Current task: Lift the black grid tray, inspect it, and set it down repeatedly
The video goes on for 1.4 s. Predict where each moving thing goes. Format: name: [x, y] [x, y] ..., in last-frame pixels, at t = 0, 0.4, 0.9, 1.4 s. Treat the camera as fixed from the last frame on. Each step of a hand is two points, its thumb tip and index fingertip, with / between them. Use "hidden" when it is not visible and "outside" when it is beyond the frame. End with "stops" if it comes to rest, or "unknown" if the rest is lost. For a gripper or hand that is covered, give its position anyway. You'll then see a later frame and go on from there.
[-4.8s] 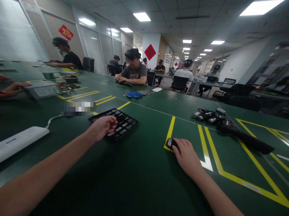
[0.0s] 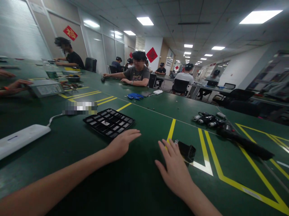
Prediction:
left hand: [126, 138]/[139, 133] [146, 184]/[160, 165] [133, 156]/[143, 150] [106, 114]/[108, 117]
right hand: [159, 159]/[160, 142] [173, 149]/[173, 138] [178, 150]/[178, 140] [178, 150]/[178, 140]

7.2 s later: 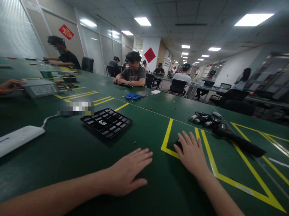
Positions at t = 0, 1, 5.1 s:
black grid tray: [107, 122] [107, 122] [158, 173]
left hand: [144, 178]/[154, 156] [105, 116]/[101, 116] [140, 158]/[144, 155]

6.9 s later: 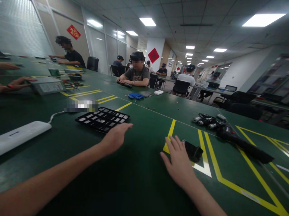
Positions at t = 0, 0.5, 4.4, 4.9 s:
black grid tray: [103, 119] [103, 119] [162, 173] [162, 173]
left hand: [122, 130]/[130, 125] [144, 174]/[156, 155] [143, 157]/[139, 160] [141, 155]/[142, 150]
right hand: [164, 153]/[167, 139] [179, 145]/[182, 135] unknown

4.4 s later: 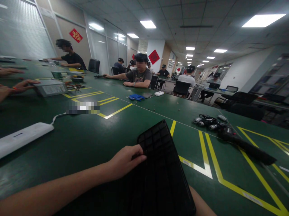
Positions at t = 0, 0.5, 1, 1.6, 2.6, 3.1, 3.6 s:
black grid tray: [162, 174] [162, 174] [146, 152] [107, 121] stops
left hand: [144, 159]/[140, 161] [142, 156]/[142, 151] [133, 149]/[132, 141] [109, 120]/[110, 118] [136, 159]/[148, 152] [120, 128]/[123, 127] [110, 125]/[101, 128]

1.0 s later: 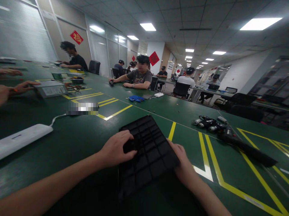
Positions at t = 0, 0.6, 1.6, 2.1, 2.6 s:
black grid tray: [146, 154] [107, 123] stops
left hand: [133, 151]/[132, 143] [109, 122]/[110, 120] [136, 162]/[148, 154] [120, 130]/[124, 129] [110, 126]/[101, 130]

